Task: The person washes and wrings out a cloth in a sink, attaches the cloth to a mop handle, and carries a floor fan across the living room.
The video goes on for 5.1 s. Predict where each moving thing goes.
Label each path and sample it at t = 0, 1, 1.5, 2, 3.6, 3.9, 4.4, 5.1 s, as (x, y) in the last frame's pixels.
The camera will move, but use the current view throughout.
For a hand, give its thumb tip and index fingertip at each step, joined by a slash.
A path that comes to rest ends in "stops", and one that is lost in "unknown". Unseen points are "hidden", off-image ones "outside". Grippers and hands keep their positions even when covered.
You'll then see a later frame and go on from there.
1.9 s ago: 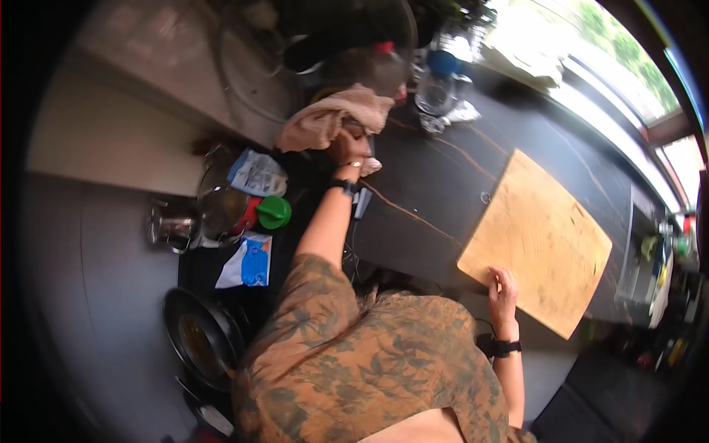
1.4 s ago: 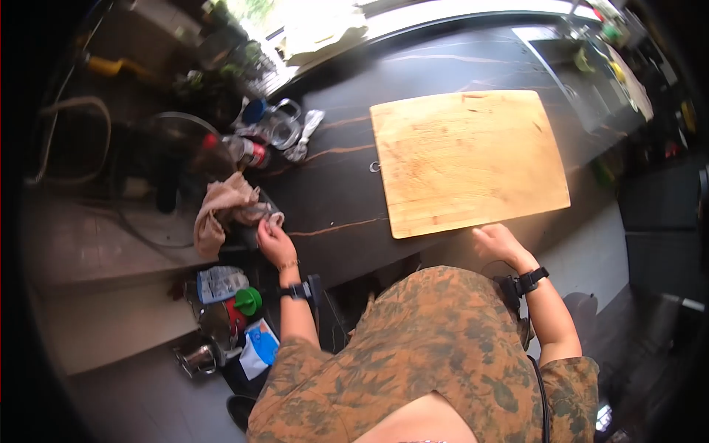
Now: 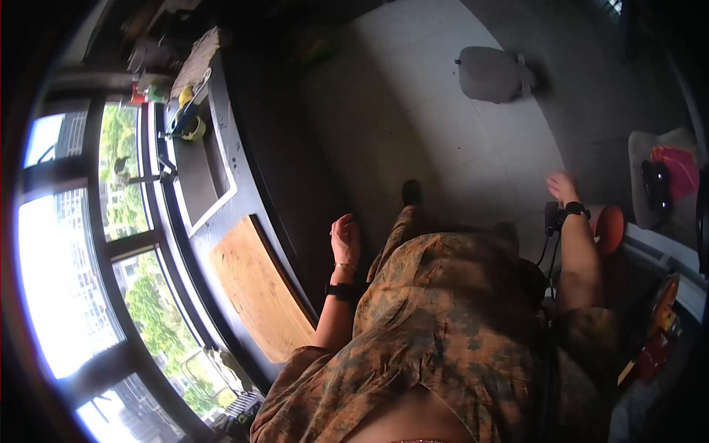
gray elephant-shaped stool: (491, 74) (491, 74) (491, 74) (506, 63) outside outside outside hidden
left hand: (352, 227)/(349, 217) (401, 147)/(403, 150) (445, 155)/(442, 161) (446, 96)/(444, 102) outside outside outside outside
right hand: (555, 173)/(554, 171) (519, 100)/(521, 99) (526, 86)/(530, 90) (518, 67)/(517, 68) unknown

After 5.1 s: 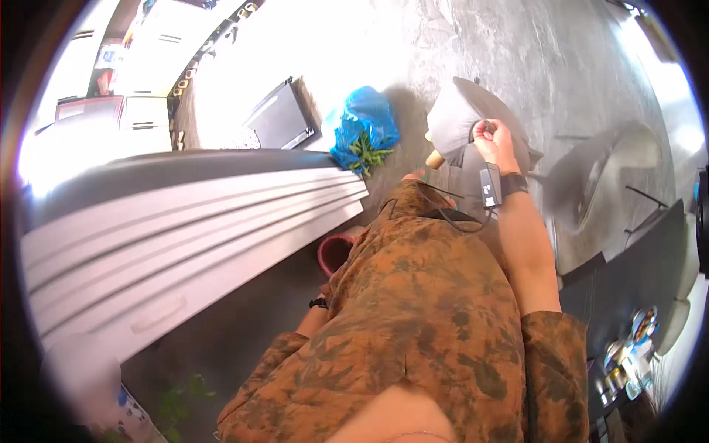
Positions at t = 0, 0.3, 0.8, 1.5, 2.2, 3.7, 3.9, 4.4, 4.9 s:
gray elephant-shaped stool: (472, 124) (486, 59) (529, 10) outside outside outside outside hidden hidden
left hand: (348, 276)/(350, 274) (350, 206)/(353, 205) (363, 13)/(364, 19) outside outside outside outside outside outside
right hand: (488, 118)/(494, 122) (513, 57)/(512, 55) (551, 13)/(551, 14) outside outside unknown

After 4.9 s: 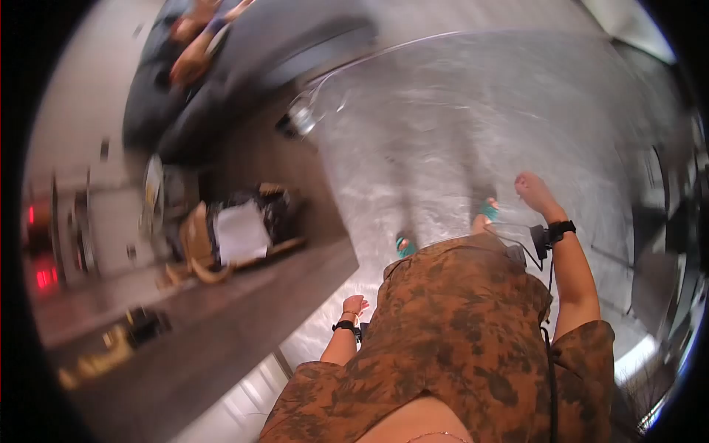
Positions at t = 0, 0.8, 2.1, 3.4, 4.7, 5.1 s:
left hand: (362, 295)/(365, 296) (510, 98)/(511, 96) (612, 31)/(609, 31) unknown
right hand: (523, 185)/(521, 185) (648, 210)/(646, 211) unknown

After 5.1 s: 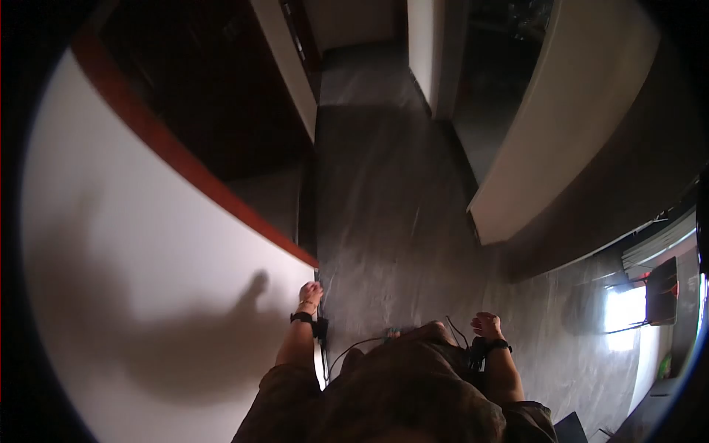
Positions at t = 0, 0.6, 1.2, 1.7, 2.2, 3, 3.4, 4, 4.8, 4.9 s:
left hand: (320, 290)/(319, 289) (331, 253)/(324, 253) (378, 90)/(377, 93) (474, 26)/(472, 18) outside outside (521, 31)/(516, 27) (576, 53)/(574, 52) stops
right hand: (478, 316)/(477, 316) (467, 173)/(467, 175) (487, 116)/(487, 119) (522, 114)/(521, 114) (544, 124)/(543, 124) (561, 84)/(560, 86) (582, 97)/(581, 98) (604, 77)/(603, 78) (595, 55)/(593, 53) (592, 54)/(591, 50)

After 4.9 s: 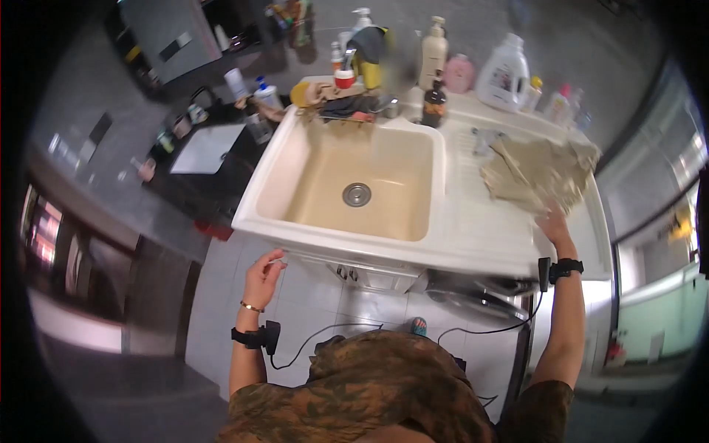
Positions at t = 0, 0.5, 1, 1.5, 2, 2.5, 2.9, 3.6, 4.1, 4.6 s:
olive-khaki cloth: (538, 173) (546, 166) (472, 93) (313, 155) (313, 205) (309, 206) (311, 204) (348, 172) (340, 170) (340, 167)
beige stocking: (328, 92) (328, 92) (328, 92) (328, 92) (314, 90) (272, 123) (265, 91) (550, 152) (546, 168) (546, 168)
beige stocking: (261, 110) (261, 110) (261, 110) (261, 110) (261, 110) (253, 101) (261, 97) (548, 142) (546, 171) (546, 171)
left hand: (280, 265)/(282, 254) (274, 249)/(273, 238) (342, 175)/(336, 142) (321, 159)/(326, 154) (330, 190)/(332, 193) (334, 193)/(334, 195) (328, 188)/(328, 192) (335, 164)/(333, 158) (333, 157)/(335, 156) (333, 155)/(334, 154)
right hand: (539, 218)/(548, 194) (569, 179)/(571, 174) (513, 78)/(495, 66) (336, 113)/(336, 108) (312, 91)/(307, 80) (265, 100)/(265, 97) (272, 83)/(272, 78) (555, 145)/(565, 139) (378, 96)/(375, 100) (398, 102)/(396, 105)

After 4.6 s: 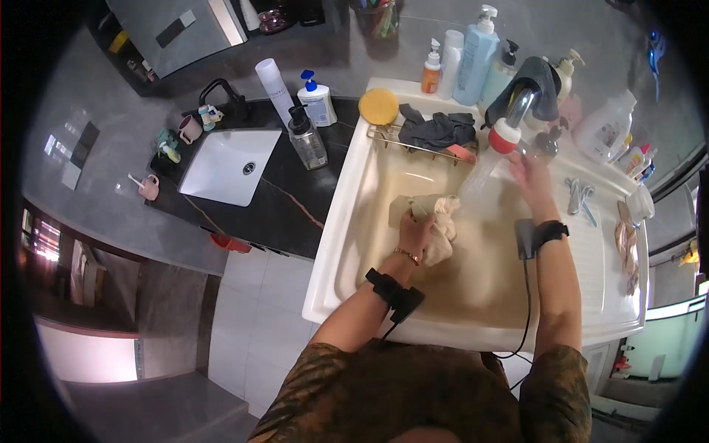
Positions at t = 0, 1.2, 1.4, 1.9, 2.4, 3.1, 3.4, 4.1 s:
olive-khaki cloth: (433, 225) (461, 218) (462, 225) (460, 232) (454, 222) (438, 213) (457, 231) (449, 229)
left hand: (431, 215)/(428, 210) (449, 199)/(437, 195) (451, 199)/(453, 200) (452, 208)/(450, 204) (451, 202)/(448, 201) (436, 192)/(434, 187) (450, 216)/(443, 213) (438, 205)/(439, 213)
right hand: (521, 158)/(518, 161) (456, 223)/(454, 212) (471, 214)/(472, 205) (464, 219)/(468, 208) (469, 219)/(469, 198) (452, 223)/(450, 217) (464, 217)/(463, 222) (477, 211)/(470, 206)

